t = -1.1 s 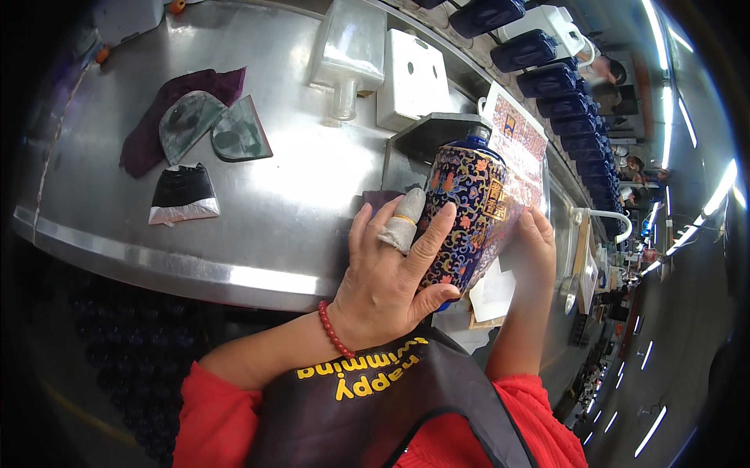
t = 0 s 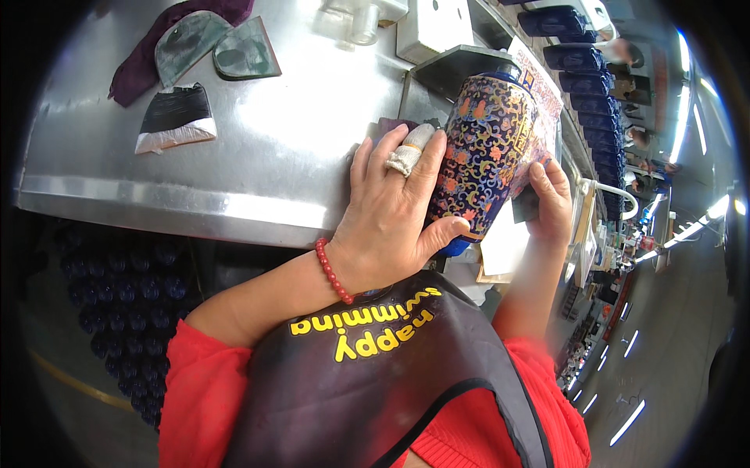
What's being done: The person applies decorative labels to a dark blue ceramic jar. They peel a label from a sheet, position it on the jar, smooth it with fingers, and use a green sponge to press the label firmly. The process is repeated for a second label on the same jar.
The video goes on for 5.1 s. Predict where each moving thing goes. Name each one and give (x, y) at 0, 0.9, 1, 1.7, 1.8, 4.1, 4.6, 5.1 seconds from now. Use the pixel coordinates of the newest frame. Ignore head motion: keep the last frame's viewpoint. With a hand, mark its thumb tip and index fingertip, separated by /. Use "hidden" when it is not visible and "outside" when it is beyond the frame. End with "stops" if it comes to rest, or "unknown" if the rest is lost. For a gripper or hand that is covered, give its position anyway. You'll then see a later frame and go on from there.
dark blue ceramic bottle: (483, 154) (480, 154) (478, 154) (473, 150) (469, 148) (477, 151) (475, 152) (481, 155)
ornate patterned decal label: (497, 154) (479, 161) (475, 158) (473, 158) (470, 156) (474, 159) (472, 160) (478, 161)
dark green squeegee pad: (526, 205) (508, 185) (504, 183) (492, 225) (488, 223) hidden hidden hidden
left hand: (467, 230)/(439, 131) (451, 224)/(450, 139) (448, 226)/(441, 139) (424, 234)/(460, 153) (421, 229)/(460, 152) (453, 213)/(461, 130) (484, 158)/(483, 75) (476, 191)/(487, 90)
right hand: (533, 164)/(524, 149) (528, 141)/(512, 139) (517, 138)/(508, 140) (449, 235)/(490, 201) (443, 234)/(487, 202) (485, 172)/(501, 113) (481, 166)/(500, 102) (471, 188)/(507, 118)

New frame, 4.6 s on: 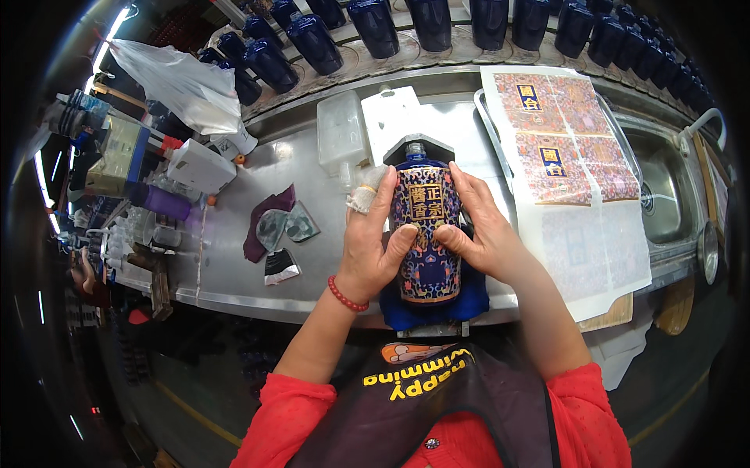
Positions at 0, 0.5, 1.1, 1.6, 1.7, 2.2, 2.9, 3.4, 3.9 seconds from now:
left hand: (418, 230)/(390, 171) (415, 259)/(393, 181) unknown
right hand: (433, 234)/(452, 162) (443, 254)/(452, 175) (452, 294)/(452, 182) (457, 298)/(459, 180) (458, 302)/(463, 183) (445, 299)/(475, 229) (446, 297)/(458, 245) (442, 297)/(460, 236) (449, 302)/(434, 248)

